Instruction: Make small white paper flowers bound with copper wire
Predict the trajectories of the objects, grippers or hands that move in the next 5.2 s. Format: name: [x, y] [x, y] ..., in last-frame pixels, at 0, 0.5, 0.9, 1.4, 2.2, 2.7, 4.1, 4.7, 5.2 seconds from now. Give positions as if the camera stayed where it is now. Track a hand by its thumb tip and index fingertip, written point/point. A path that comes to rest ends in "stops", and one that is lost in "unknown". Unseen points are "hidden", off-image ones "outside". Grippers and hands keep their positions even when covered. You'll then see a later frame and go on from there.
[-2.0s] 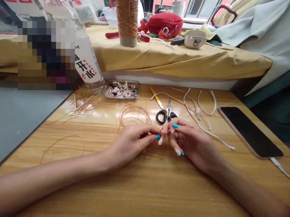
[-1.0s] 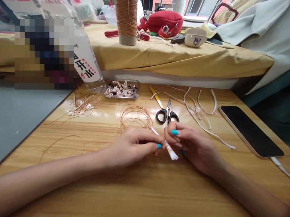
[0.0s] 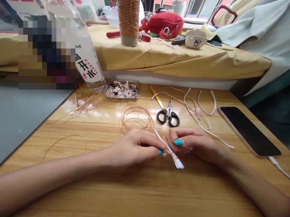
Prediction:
white paper strip bundle bound with copper wire: [173, 156] [166, 144] [160, 126] [158, 128] [159, 127] [159, 129] [160, 127] [159, 131] [158, 113]
left hand: [161, 151]/[172, 158] [156, 142]/[160, 146] [152, 128]/[154, 132] [158, 128]/[162, 124] [158, 127]/[159, 127] [159, 129]/[160, 129] [156, 125]/[160, 123] [157, 132]/[162, 129] [150, 119]/[154, 113]
right hand: [176, 142]/[184, 147] [174, 131]/[165, 122] [164, 133]/[158, 127] [161, 137]/[155, 141] [165, 131]/[158, 130] [164, 132]/[159, 139] [168, 128]/[158, 122] [165, 131]/[157, 123] [180, 117]/[172, 108]

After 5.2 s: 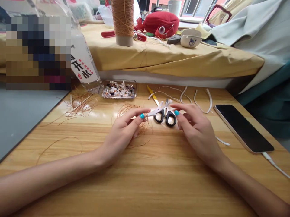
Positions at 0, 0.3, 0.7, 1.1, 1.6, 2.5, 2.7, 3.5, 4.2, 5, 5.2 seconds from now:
white paper strip bundle bound with copper wire: [154, 112] [156, 110] [150, 106] [138, 100] [137, 102] [142, 105] [144, 106] [148, 111] [149, 105] [162, 123] [161, 124]
black-handled scissors: [165, 115] [167, 121] [170, 123] [168, 119] [164, 137] [172, 133] [169, 144] [169, 144] [176, 137] [167, 113] [167, 113]
left hand: [146, 118]/[150, 112] [145, 117]/[149, 111] [141, 115]/[144, 107] [141, 110]/[142, 109] [144, 114]/[143, 113] [148, 118]/[145, 118] [149, 118]/[145, 118] [150, 119]/[145, 119] [148, 116]/[146, 116] [151, 119]/[151, 120] [152, 121]/[152, 123]
right hand: [176, 116]/[168, 107] [169, 123]/[172, 130] [173, 129]/[170, 120] [168, 124]/[159, 114] [154, 147]/[151, 137] [161, 136]/[160, 138] [156, 153]/[157, 146] [157, 148]/[160, 149] [162, 138]/[164, 123] [170, 125]/[172, 105] [167, 128]/[167, 112]

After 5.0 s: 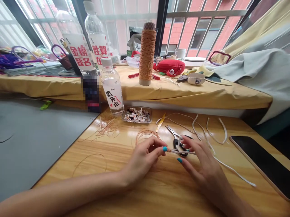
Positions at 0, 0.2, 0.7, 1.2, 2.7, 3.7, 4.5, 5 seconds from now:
white paper strip bundle bound with copper wire: [176, 151] [175, 153] [171, 159] [168, 165] [176, 176] [174, 164] [167, 152] [166, 162]
left hand: [167, 147]/[166, 147] [167, 149]/[167, 150] [173, 158]/[171, 158] [170, 159]/[170, 166] [172, 160]/[168, 160] [170, 164]/[172, 165] [170, 156]/[167, 154] [165, 145]/[162, 150]
right hand: [183, 154]/[184, 135] [181, 157]/[180, 142] [176, 166]/[170, 161] [171, 171]/[167, 175] [175, 169]/[169, 169] [175, 163]/[175, 173] [171, 147]/[170, 163] [163, 162]/[165, 168]

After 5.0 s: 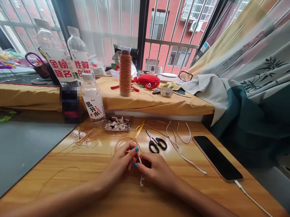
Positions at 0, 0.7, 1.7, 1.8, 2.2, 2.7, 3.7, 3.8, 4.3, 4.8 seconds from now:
white paper strip bundle bound with copper wire: [140, 163] [136, 157] [138, 154] [138, 154] [138, 152] [143, 157] [139, 156] [140, 156] [141, 149] [141, 154]
left hand: [138, 148]/[137, 153] [135, 148]/[137, 147] [138, 149]/[139, 153] [137, 149]/[139, 152] [137, 148]/[139, 149] [136, 148]/[139, 148] [138, 152]/[140, 151] [139, 152]/[141, 150] [137, 147]/[139, 147] [139, 149]/[139, 152]
right hand: [137, 163]/[139, 169] [137, 160]/[137, 169] [139, 154]/[140, 168] [139, 154]/[140, 168] [139, 154]/[141, 166] [144, 148]/[141, 156] [141, 153]/[142, 162] [141, 153]/[143, 163] [145, 147]/[144, 158] [143, 151]/[141, 156]

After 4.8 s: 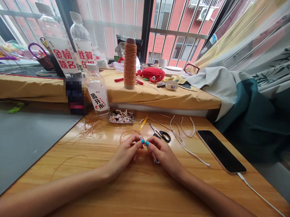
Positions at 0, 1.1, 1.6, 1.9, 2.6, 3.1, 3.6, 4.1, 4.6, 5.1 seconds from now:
white paper strip bundle bound with copper wire: [146, 145] [147, 146] [148, 147] [148, 150] stops
left hand: [144, 140]/[144, 143] [144, 140]/[143, 145] [145, 143]/[145, 147] [146, 144]/[145, 149] [145, 145]/[144, 149] [143, 145]/[143, 148] [143, 148]/[145, 150] [143, 148]/[144, 151] [143, 146]/[143, 150] [144, 142]/[146, 145]
right hand: [148, 142]/[146, 147] [148, 141]/[146, 146] [148, 142]/[150, 149] [147, 145]/[151, 151] [148, 147]/[147, 149] [148, 148]/[145, 150] [149, 151]/[146, 153] [150, 151]/[148, 153] [151, 149]/[148, 151] [151, 148]/[148, 150]

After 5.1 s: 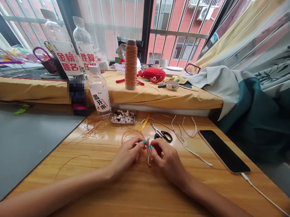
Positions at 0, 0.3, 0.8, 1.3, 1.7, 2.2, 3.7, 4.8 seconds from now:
white paper strip bundle bound with copper wire: [148, 150] [150, 149] [146, 142] [147, 144] [144, 141] [145, 141] hidden hidden
left hand: [145, 142]/[148, 145] [148, 145]/[148, 146] [147, 143]/[148, 143] [149, 145]/[149, 145] [146, 143]/[147, 145] [146, 147]/[149, 147] [106, 134]/[108, 126] [109, 134]/[113, 129]
right hand: [152, 148]/[150, 150] [153, 142]/[150, 144] [147, 146]/[146, 153] [146, 150]/[142, 156] [146, 152]/[144, 156] [144, 155]/[143, 155] [195, 147]/[196, 131] [194, 143]/[201, 128]

